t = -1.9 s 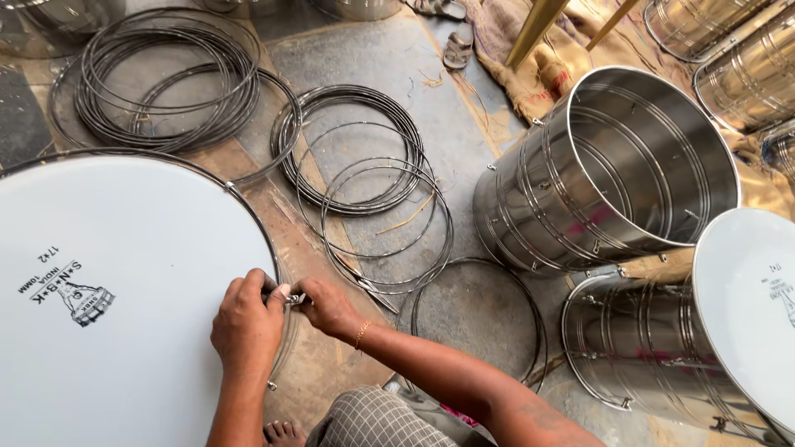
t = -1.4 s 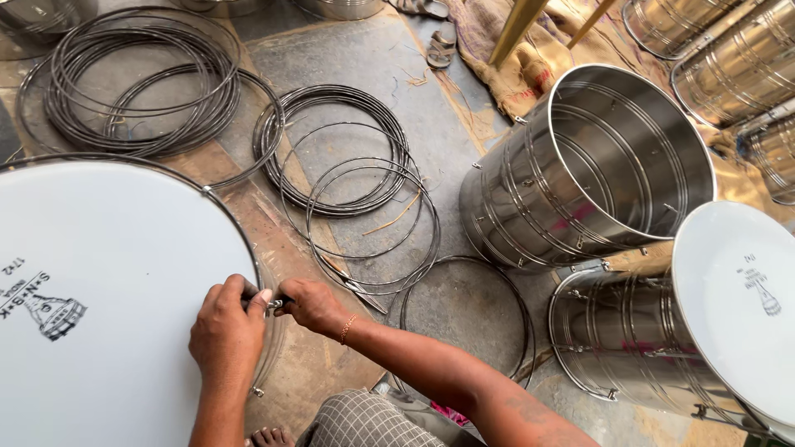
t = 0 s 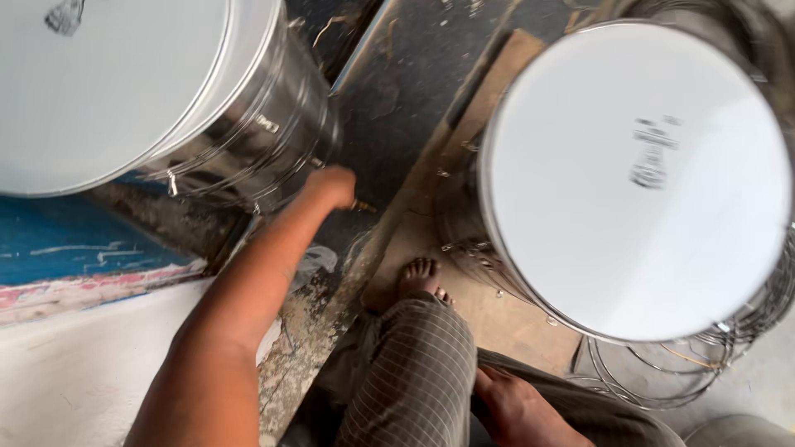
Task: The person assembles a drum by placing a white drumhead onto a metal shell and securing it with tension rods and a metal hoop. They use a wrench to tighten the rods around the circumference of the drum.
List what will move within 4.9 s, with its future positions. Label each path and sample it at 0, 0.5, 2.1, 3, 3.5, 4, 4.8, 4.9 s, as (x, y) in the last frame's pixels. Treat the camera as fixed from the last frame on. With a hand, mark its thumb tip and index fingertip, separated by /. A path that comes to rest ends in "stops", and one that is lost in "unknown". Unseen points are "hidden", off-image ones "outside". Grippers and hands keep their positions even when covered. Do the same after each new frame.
left hand: (349, 190)/(345, 181) (316, 234)/(316, 232) unknown
right hand: (484, 399)/(461, 362) (486, 365)/(470, 344) (478, 407)/(472, 384) (471, 356)/(470, 348) (443, 279)/(441, 268) (488, 317)/(482, 298) (721, 238)/(702, 241) (743, 243)/(721, 241)

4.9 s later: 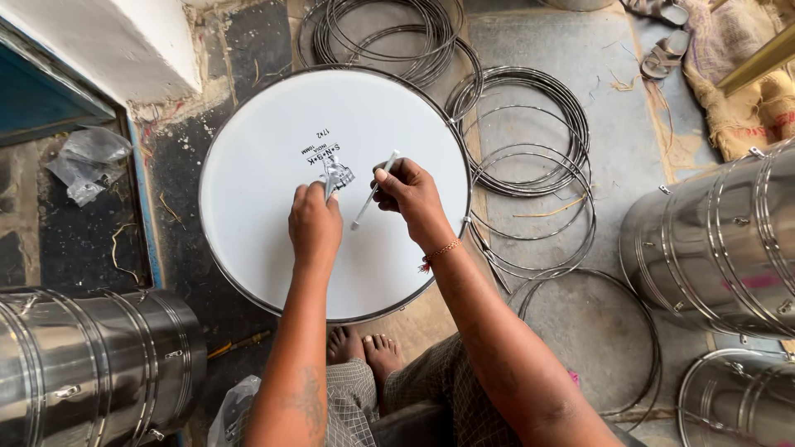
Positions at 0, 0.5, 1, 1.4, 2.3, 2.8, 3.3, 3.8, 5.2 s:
bunch of metal tension rods: (332, 179) (315, 203) stops
hooked metal tension rod: (375, 190) (372, 194) (295, 172) (317, 175) (327, 178) (330, 182) (351, 192) (503, 160) (473, 175)
left hand: (336, 197)/(326, 195) (379, 205)/(371, 207) (324, 173)/(314, 178) (341, 178)/(333, 185) (351, 185)/(342, 190) (351, 189)/(340, 192) (346, 206)/(328, 200) (169, 218)/(161, 218) (318, 342)/(290, 333)
right hand: (379, 171)/(378, 176) (367, 182)/(371, 172) (375, 213)/(352, 197) (347, 215)/(342, 202) (343, 229)/(363, 208) (335, 228)/(351, 219) (354, 196)/(359, 193) (489, 162)/(490, 173) (465, 184)/(470, 189)

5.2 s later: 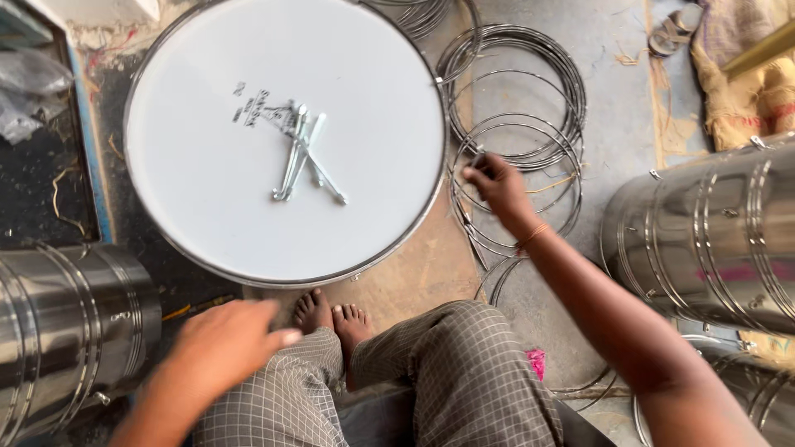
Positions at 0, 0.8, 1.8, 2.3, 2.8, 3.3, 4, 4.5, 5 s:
hooked metal tension rod: (476, 161) (435, 201) (429, 222) (433, 215) (434, 214) (437, 213) (435, 208) (430, 212) (428, 211)
left hand: (294, 337)/(265, 325) (441, 211)/(430, 198) (439, 199)/(420, 196) (441, 199)/(423, 197) (443, 201)/(423, 197) (440, 200)/(421, 196) (436, 198)/(417, 189) (434, 199)/(415, 193) (395, 166)/(381, 170)
right hand: (465, 171)/(471, 176) (437, 211)/(442, 203) (421, 233)/(425, 221) (421, 224)/(430, 206) (423, 226)/(430, 201) (459, 197)/(472, 169) (430, 216)/(442, 196) (421, 224)/(429, 212) (450, 169)/(454, 163)

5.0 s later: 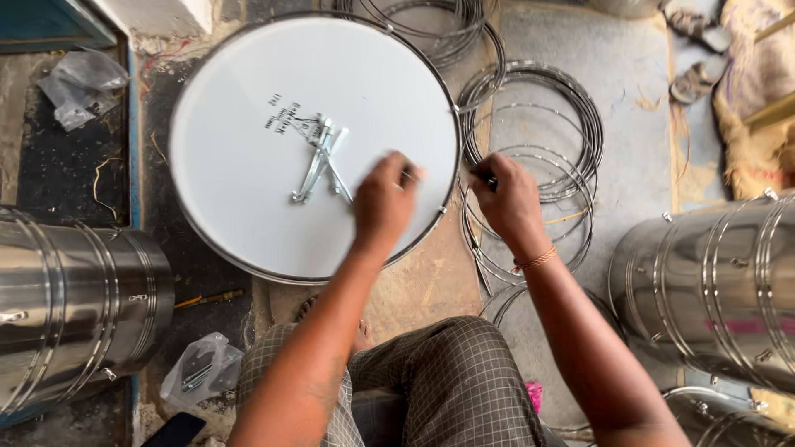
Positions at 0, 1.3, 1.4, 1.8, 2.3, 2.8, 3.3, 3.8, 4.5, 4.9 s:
hooked metal tension rod: (338, 178) (312, 174) (309, 175) (329, 184) (329, 182) (331, 184) (323, 183) (322, 186) (357, 179) (373, 4)
left hand: (420, 170)/(406, 172) (326, 184)/(322, 187) (327, 185)/(323, 189) (341, 201)/(335, 202) (341, 204)/(329, 206) (344, 205)/(333, 208) (339, 201)/(329, 204) (337, 204)/(327, 206) (312, 207)/(294, 211) (298, 283)/(294, 262)
right hand: (469, 180)/(473, 175) (346, 222)/(347, 190) (344, 224)/(343, 200) (338, 231)/(352, 214) (331, 233)/(342, 220) (338, 234)/(356, 222) (328, 237)/(348, 221) (328, 239)/(341, 227) (344, 218)/(344, 205) (354, 38)/(354, 46)

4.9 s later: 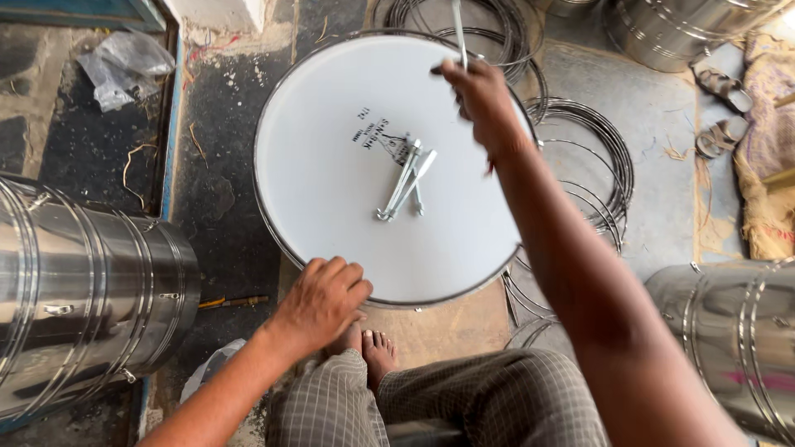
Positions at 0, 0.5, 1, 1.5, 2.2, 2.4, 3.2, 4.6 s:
steel drum with white drumhead: (393, 169) (396, 165) (399, 163) (373, 166) (387, 158) (392, 159) (416, 155) (416, 155)
hooked metal tension rod: (460, 37) (464, 42) (469, 47) (531, 246) (525, 223) (539, 176) (515, 252) (484, 264)
left hand: (362, 311)/(361, 290) (369, 302)/(363, 300) (368, 306)/(368, 297) (264, 263)/(269, 255) (327, 287)/(320, 286) (361, 313)/(354, 313) (501, 253)/(494, 248) (491, 270)/(488, 259)
right hand: (448, 70)/(440, 76) (433, 24)/(431, 28) (453, 52)/(468, 60) (508, 263)/(514, 258) (501, 230)/(500, 225) (525, 194)/(521, 193) (487, 264)/(494, 259) (477, 272)/(483, 259)

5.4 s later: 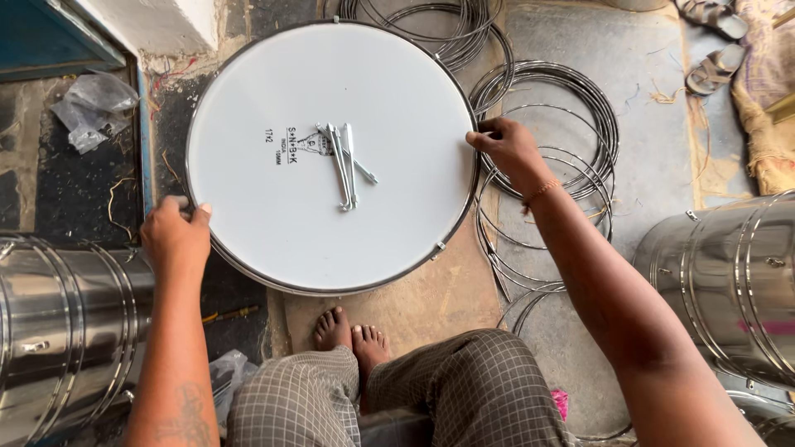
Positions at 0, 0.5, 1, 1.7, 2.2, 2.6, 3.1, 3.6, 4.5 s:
left hand: (205, 206)/(185, 202) (206, 210)/(193, 202) (203, 212)/(193, 203) (252, 203)/(239, 175) (445, 249)/(427, 245) (443, 246)/(429, 238) (449, 254)/(433, 245) stops
right hand: (474, 141)/(482, 133) (466, 142)/(477, 133) (442, 251)/(449, 227) (438, 254)/(442, 244) (435, 256)/(450, 233) (479, 262)/(477, 254) (430, 266)/(438, 255) (430, 264)/(440, 252) (437, 264)/(444, 250)

